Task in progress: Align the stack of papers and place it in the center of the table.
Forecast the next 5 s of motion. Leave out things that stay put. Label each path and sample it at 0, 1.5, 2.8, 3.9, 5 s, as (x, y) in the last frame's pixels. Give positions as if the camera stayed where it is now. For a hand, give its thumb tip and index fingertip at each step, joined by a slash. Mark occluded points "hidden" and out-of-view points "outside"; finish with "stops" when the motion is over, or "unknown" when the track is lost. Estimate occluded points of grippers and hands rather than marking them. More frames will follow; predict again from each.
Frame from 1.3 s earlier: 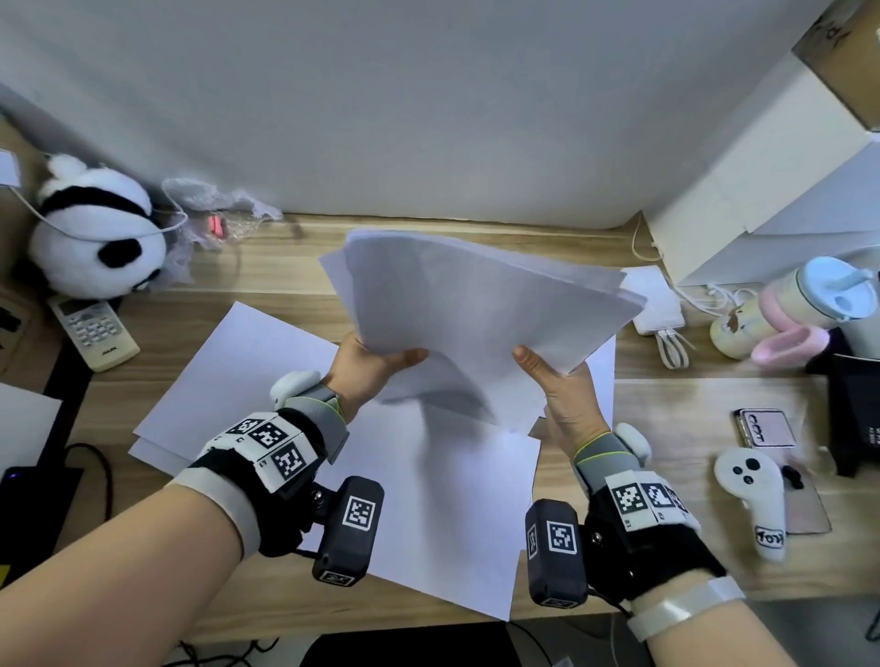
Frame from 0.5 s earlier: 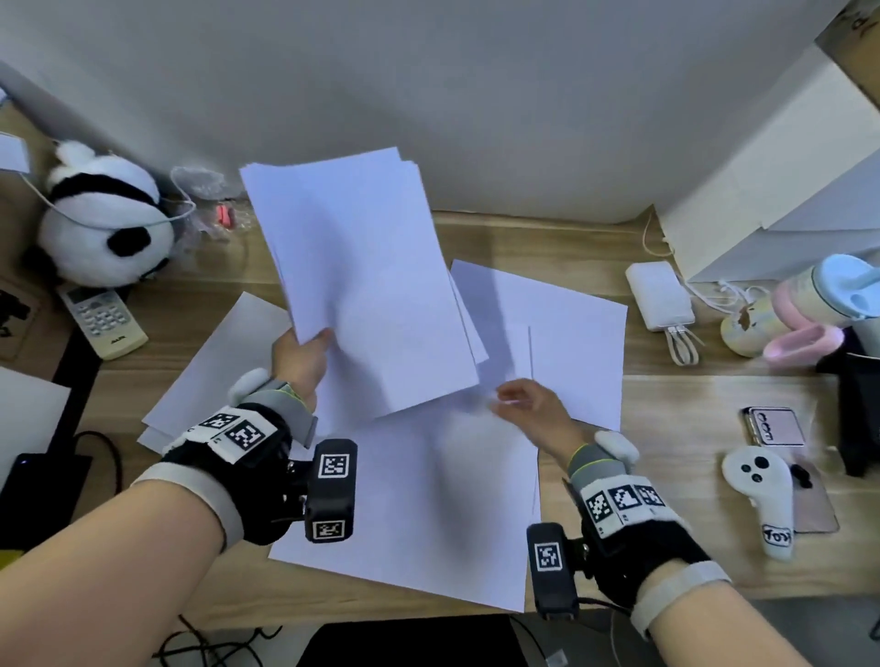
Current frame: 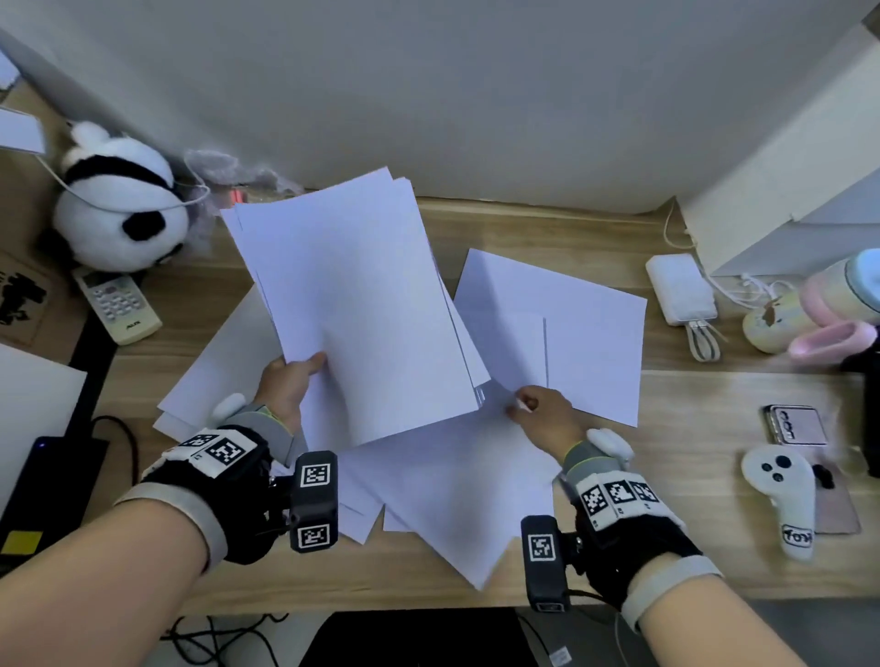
stack of white paper: (360, 305) (432, 402) (433, 400) (459, 399) (465, 395)
loose white paper sheets: (461, 461) (622, 229) hidden hidden hidden
loose white paper sheets: (564, 333) (564, 333) (564, 333) (670, 192) hidden
left hand: (323, 354)/(315, 349) (375, 421)/(376, 414) (379, 412)/(381, 398) (403, 391)/(401, 401) (400, 416)/(404, 397)
right hand: (506, 406)/(508, 410) (682, 298)/(692, 276) (535, 400)/(523, 399) (671, 245)/(657, 239) (547, 385)/(553, 378)

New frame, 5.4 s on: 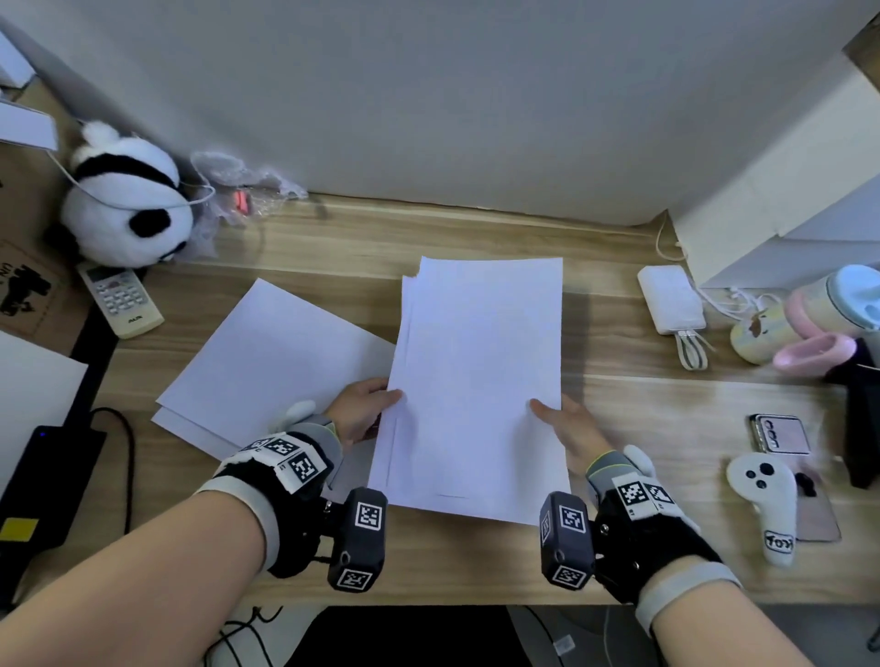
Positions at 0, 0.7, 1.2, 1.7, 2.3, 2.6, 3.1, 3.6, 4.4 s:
stack of white paper: (476, 385) (460, 404) (482, 416) (491, 474) (481, 419) (473, 428) (506, 290) (498, 304) (491, 298)
loose white paper sheets: (279, 374) (312, 347) (337, 326) (512, 265) hidden hidden hidden hidden hidden
right hand: (528, 403)/(532, 393) (517, 413)/(521, 401) (539, 434)/(541, 423) (555, 438)/(558, 437) (535, 405)/(540, 412) (519, 429)/(519, 427) (533, 351)/(542, 339) (524, 351)/(540, 334) (537, 333)/(532, 333)

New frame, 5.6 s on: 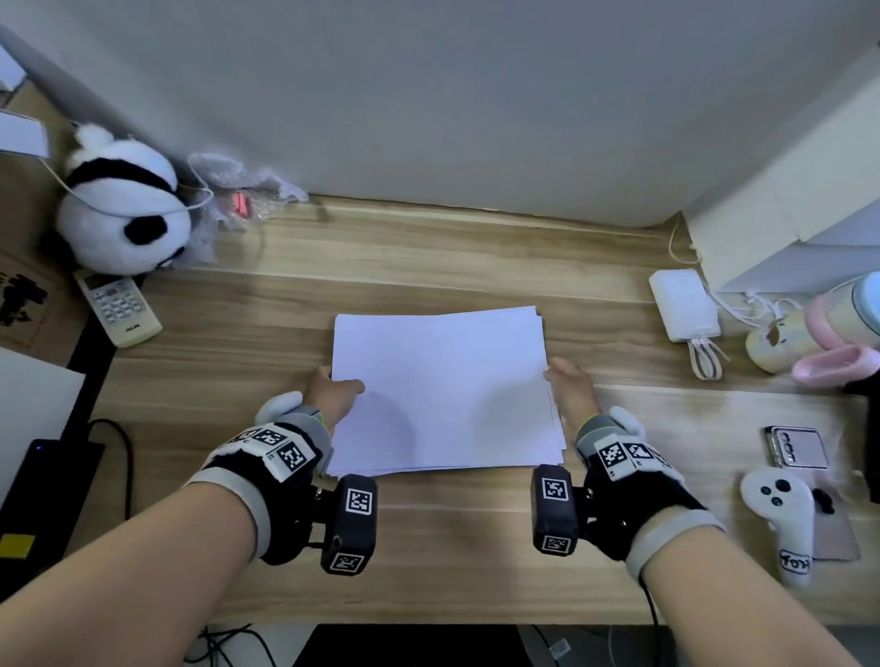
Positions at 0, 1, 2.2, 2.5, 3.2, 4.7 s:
stack of white paper: (444, 392) (443, 396) (460, 338) (501, 271) (496, 294) (489, 294)
left hand: (359, 387)/(351, 378) (373, 399)/(363, 377) (391, 368)/(385, 351) (395, 356)/(377, 337) (449, 284)/(427, 268) (439, 207)/(421, 211)
right hand: (542, 379)/(538, 364) (528, 345)/(529, 316) (521, 362)/(516, 353) (550, 317)/(552, 300) (551, 279)/(560, 277) (530, 300)/(541, 299)

